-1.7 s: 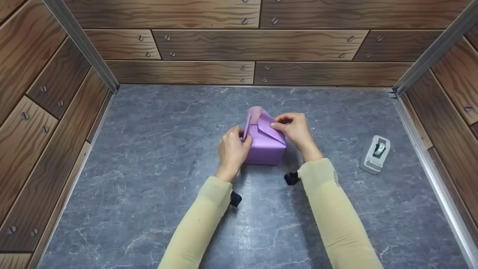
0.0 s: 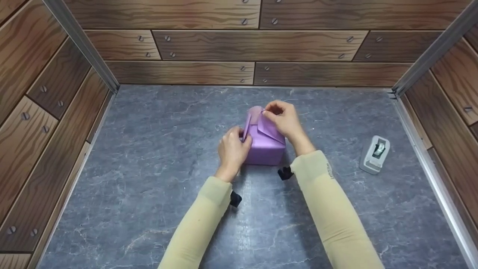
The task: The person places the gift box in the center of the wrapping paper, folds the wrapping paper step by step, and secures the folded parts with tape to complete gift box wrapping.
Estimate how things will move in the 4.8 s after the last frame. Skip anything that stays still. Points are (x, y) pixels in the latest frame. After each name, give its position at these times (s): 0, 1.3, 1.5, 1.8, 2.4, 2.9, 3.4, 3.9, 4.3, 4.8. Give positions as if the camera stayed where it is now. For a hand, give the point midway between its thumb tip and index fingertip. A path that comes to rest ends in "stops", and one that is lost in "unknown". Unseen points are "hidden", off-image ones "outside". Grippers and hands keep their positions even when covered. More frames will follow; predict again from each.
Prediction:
left hand: (254, 138) (253, 138) (253, 138) (254, 137) (251, 141) (250, 141) (251, 139) (251, 136) (252, 133) (251, 126)
right hand: (271, 116) (285, 130) (283, 131) stops

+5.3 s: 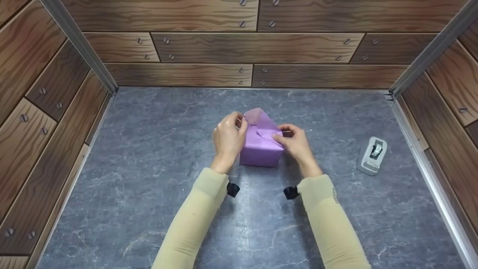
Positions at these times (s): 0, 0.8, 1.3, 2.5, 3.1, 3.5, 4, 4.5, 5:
left hand: (251, 123) (257, 138) (261, 141) (267, 146) (249, 134) (252, 133) (252, 135) (253, 133) (256, 132)

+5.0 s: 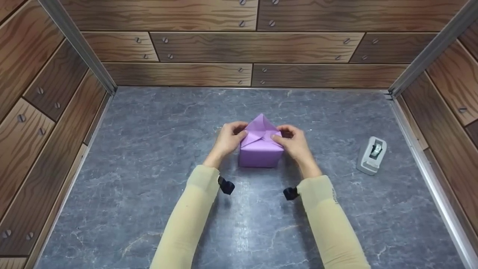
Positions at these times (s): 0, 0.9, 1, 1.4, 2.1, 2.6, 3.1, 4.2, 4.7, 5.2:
left hand: (255, 132) (258, 132) (257, 132) (258, 132) (261, 128) (264, 125) (266, 122) (261, 131) stops

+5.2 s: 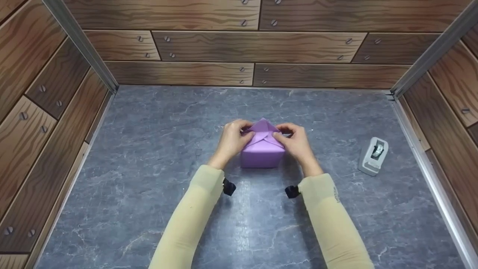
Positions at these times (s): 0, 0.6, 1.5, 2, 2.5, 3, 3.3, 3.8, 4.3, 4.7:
left hand: (261, 133) (261, 134) (261, 136) (261, 136) (267, 139) (267, 134) (266, 143) (264, 148) (265, 152) (265, 152)
right hand: (280, 134) (281, 134) (275, 136) (272, 145) (273, 146) (274, 144) (273, 144) (271, 147) stops

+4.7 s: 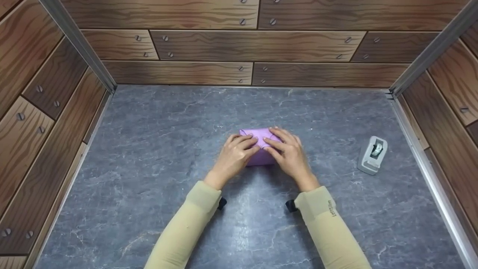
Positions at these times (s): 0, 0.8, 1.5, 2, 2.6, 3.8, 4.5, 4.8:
right hand: (271, 148) (271, 148) (269, 154) (270, 153) (289, 152) (380, 165) (376, 163) (375, 163)

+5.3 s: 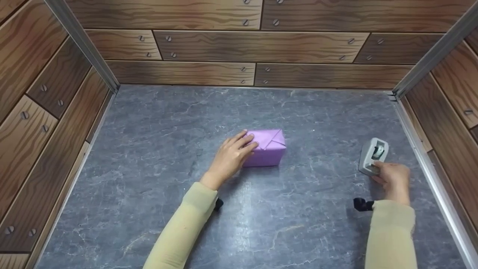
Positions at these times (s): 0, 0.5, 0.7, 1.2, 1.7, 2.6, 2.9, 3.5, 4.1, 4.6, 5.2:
piece of clear tape: hidden hidden (374, 163) (374, 170) (373, 175) (373, 173) (371, 179) (342, 167) (282, 153) (267, 150) (262, 150)
right hand: (377, 164) (377, 165) (378, 166) (378, 172) (374, 180) (379, 179) (377, 184) (345, 174) (290, 162) (275, 155) (270, 155)

